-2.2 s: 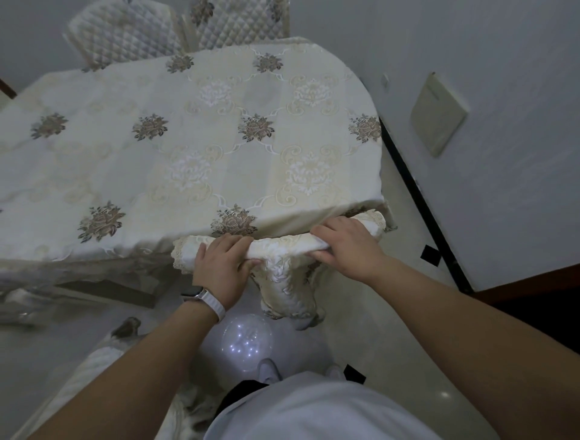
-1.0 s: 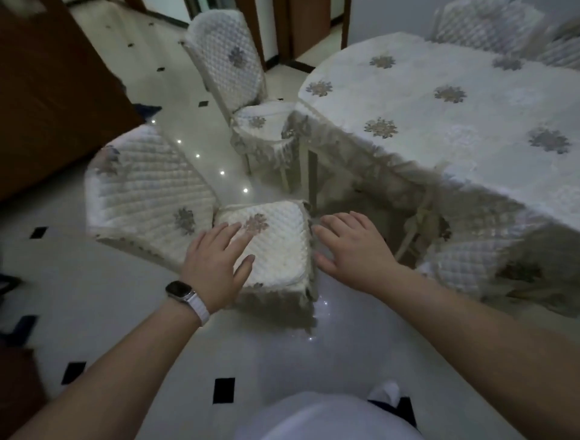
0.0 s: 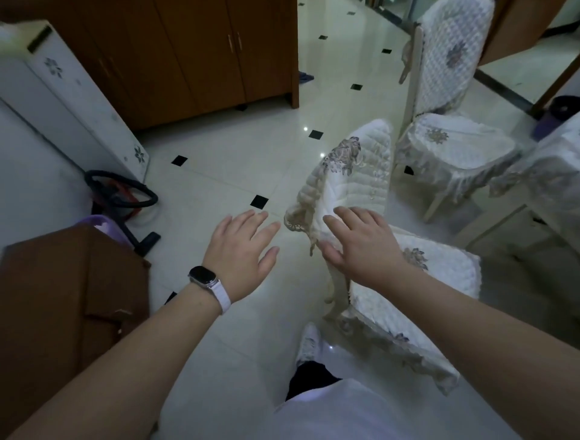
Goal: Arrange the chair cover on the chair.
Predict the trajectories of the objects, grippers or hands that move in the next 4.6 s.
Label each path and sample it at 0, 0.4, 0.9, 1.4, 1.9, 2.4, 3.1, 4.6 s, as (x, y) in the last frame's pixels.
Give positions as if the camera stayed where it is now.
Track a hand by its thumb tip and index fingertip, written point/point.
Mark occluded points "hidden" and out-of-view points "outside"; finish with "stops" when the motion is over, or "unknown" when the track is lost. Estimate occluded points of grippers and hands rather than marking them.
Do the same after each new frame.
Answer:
chair with quilted cream cover: (362, 218) (362, 218) (362, 218) (366, 241) (365, 242) (380, 246) (416, 273) (533, 303)
left hand: (271, 247)/(270, 227) (295, 158)/(299, 146) (335, 137)/(347, 132) (336, 145)/(354, 147) (339, 152)/(357, 153) (357, 157)/(375, 156) (417, 180)/(436, 177) outside
right hand: (326, 241)/(333, 224) (332, 168)/(341, 157) (347, 152)/(361, 151) (322, 170)/(342, 181) (327, 175)/(341, 189) (349, 182)/(363, 197) (422, 233)/(444, 248) outside

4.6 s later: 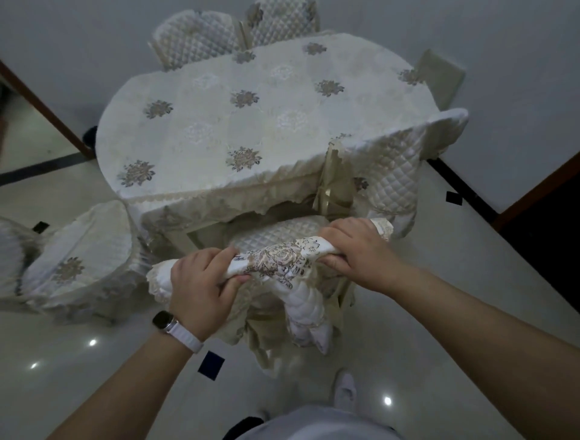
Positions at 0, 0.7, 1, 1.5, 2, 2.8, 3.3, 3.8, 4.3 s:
chair with quilted cream cover: (281, 270) (297, 244) (297, 243) (277, 217) (258, 192) (267, 183) stops
left hand: (247, 272)/(235, 254) (259, 244)/(242, 234) (274, 240)/(257, 231) (251, 220)/(244, 209) (234, 194)/(229, 183) (237, 186)/(234, 177) (243, 183)/(235, 178) (307, 163)/(301, 153) (310, 163)/(306, 158)
right hand: (318, 252)/(321, 235) (326, 227)/(324, 213) (332, 223)/(327, 208) (310, 202)/(307, 193) (285, 178)/(288, 173) (289, 169)/(290, 165) (292, 166)/(292, 161) (371, 153)/(368, 138) (386, 143)/(379, 135)

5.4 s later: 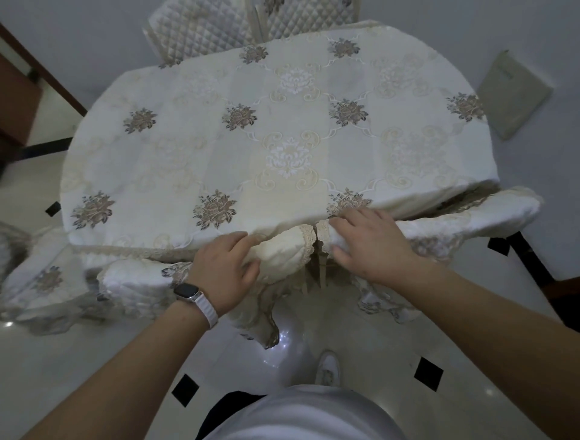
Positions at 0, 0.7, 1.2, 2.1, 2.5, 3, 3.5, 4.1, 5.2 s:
chair with quilted cream cover: (41, 277) (41, 277) (41, 277) (41, 277) (41, 277) (41, 277) (41, 277) (41, 277) (27, 269)
left hand: (254, 260)/(255, 241) outside outside outside outside outside outside outside outside
right hand: (336, 247)/(339, 229) (11, 347)/(23, 311) outside outside outside outside outside outside outside

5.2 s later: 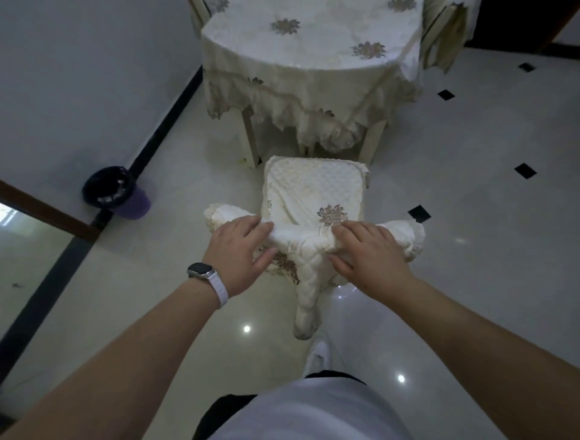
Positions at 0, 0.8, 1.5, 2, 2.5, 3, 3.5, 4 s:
chair with quilted cream cover: (310, 236) (311, 225) (300, 182) (297, 160) (298, 158) (291, 159) (292, 161) (298, 154)
left hand: (272, 250)/(266, 230) (257, 200)/(256, 189) (236, 123)/(238, 120) (254, 79)/(251, 88) (262, 89)/(259, 87) (253, 86)/(251, 85) (252, 87)/(252, 88) (245, 91)/(250, 84)
right hand: (334, 254)/(340, 233) (311, 209)/(326, 199) (281, 135)/(295, 131) (298, 96)/(308, 93) (306, 90)/(314, 90) (291, 91)/(299, 90) (288, 91)/(296, 91) (275, 99)/(286, 86)

